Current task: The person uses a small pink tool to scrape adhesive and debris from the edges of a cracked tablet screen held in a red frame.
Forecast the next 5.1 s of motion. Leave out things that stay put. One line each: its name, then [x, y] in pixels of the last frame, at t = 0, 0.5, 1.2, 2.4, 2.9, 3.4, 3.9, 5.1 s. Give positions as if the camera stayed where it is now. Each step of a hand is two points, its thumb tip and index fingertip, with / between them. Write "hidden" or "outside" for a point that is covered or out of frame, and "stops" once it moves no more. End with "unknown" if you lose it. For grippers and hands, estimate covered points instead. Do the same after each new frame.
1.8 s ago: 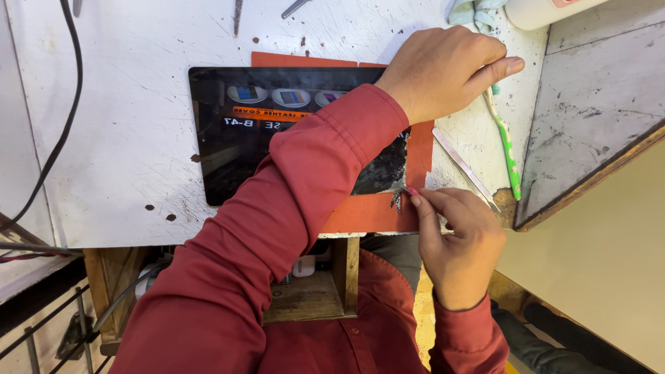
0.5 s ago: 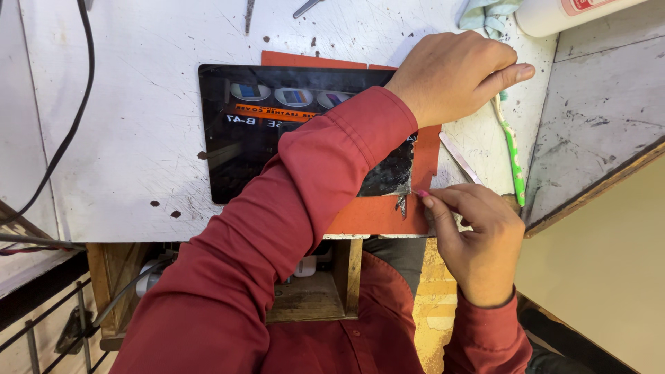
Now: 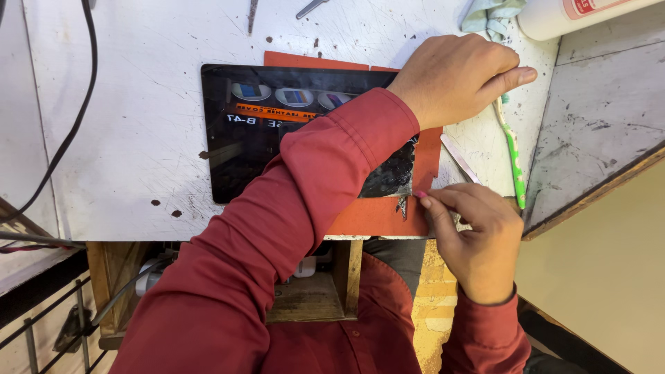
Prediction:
small pink craft knife: [420, 194] [423, 192] [419, 191] [421, 191] [418, 199] [422, 203] [426, 209] [420, 197]
right hand: [427, 197]/[431, 194] [430, 195]/[436, 193] [427, 192]/[434, 190] [428, 191]/[434, 188] [426, 203]/[430, 195] [426, 211]/[433, 200] [430, 214]/[436, 208] [426, 207]/[430, 197]

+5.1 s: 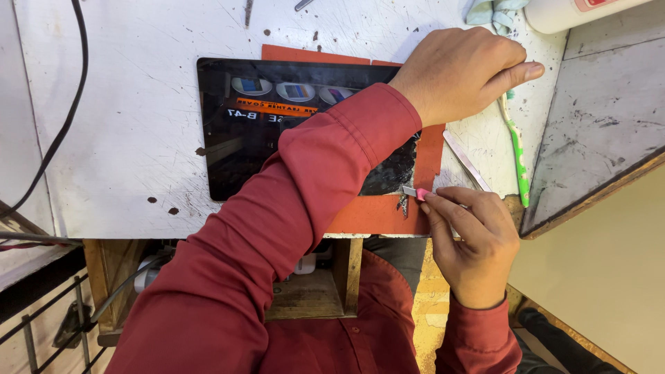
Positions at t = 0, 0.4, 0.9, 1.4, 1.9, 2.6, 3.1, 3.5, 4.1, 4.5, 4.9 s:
right hand: [428, 204]/[432, 194] [427, 203]/[431, 194] [419, 208]/[422, 199] [423, 207]/[427, 199] [421, 207]/[425, 200] [421, 207]/[425, 196] [415, 205]/[420, 200] [426, 203]/[430, 197] [430, 203]/[432, 197] stops

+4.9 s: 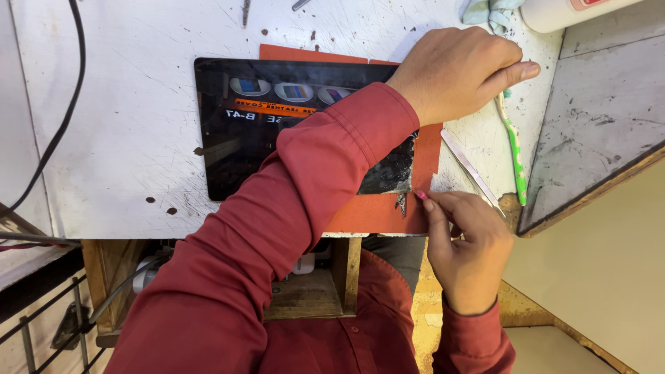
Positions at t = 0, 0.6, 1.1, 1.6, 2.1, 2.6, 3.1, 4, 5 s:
small pink craft knife: [421, 194] [400, 225] [405, 239] [426, 240] [438, 208] [419, 197] stops
right hand: [432, 198]/[433, 195] [377, 227]/[392, 188] [383, 230]/[389, 200] [404, 224]/[415, 209] [417, 215]/[440, 211] [420, 206]/[427, 193] [422, 204]/[428, 193] [414, 202]/[424, 197] [420, 202]/[424, 199]

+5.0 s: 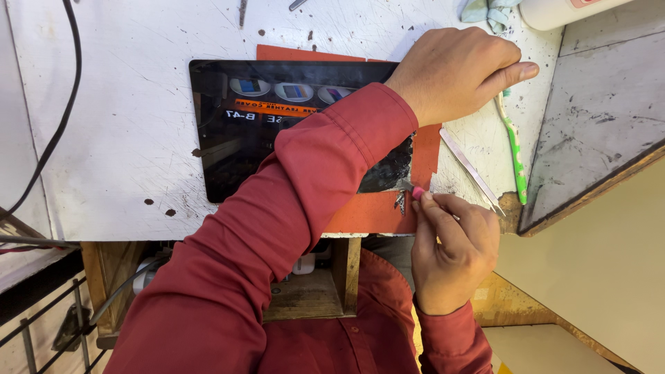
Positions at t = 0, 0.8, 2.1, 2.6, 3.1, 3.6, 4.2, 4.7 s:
small pink craft knife: [418, 193] [417, 193] [417, 192] [419, 194] [417, 190] [419, 186] [417, 200] [420, 209]
right hand: [420, 200]/[424, 198] [418, 200]/[425, 195] [422, 201]/[422, 197] [422, 202]/[428, 194] [419, 198]/[424, 192] [423, 195]/[426, 182] [425, 202]/[427, 196] [425, 209]/[430, 204]

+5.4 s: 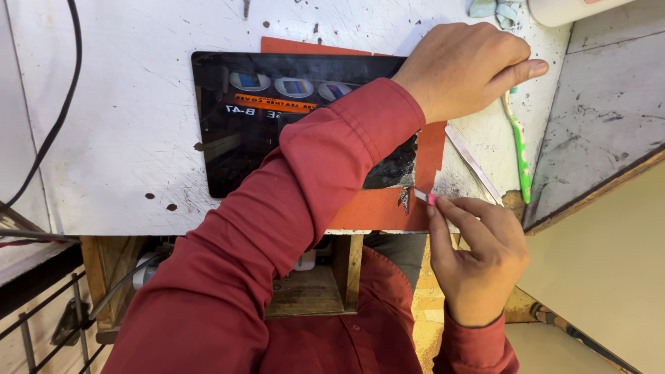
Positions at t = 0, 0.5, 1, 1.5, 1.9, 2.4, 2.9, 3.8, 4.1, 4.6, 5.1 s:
small pink craft knife: [431, 199] [423, 188] stops
right hand: [437, 207]/[443, 199] [425, 197]/[431, 187] [420, 196]/[427, 191] [424, 198]/[431, 191] [420, 194]/[426, 192] [425, 195]/[430, 190] [426, 194]/[433, 189] stops

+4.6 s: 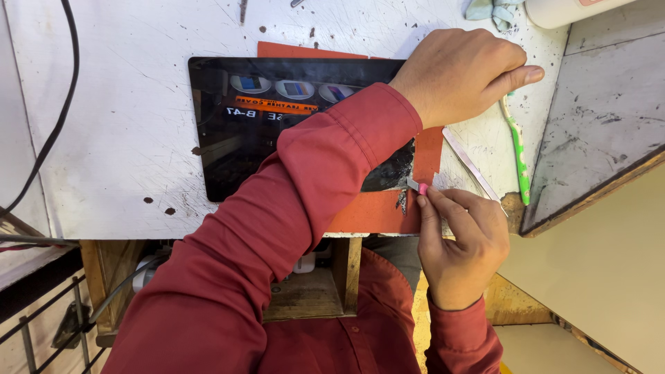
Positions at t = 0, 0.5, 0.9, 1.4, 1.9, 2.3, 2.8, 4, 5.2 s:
small pink craft knife: [423, 189] [422, 188] [421, 189] [419, 189] [421, 189] [426, 186] [420, 188] [430, 184] [420, 206]
right hand: [424, 196]/[430, 190] [426, 197]/[430, 187] [424, 197]/[427, 189] [419, 196]/[426, 193] [420, 194]/[429, 193] [428, 192]/[436, 192] [421, 197]/[428, 193] [434, 191]/[440, 187] [425, 210]/[430, 202]

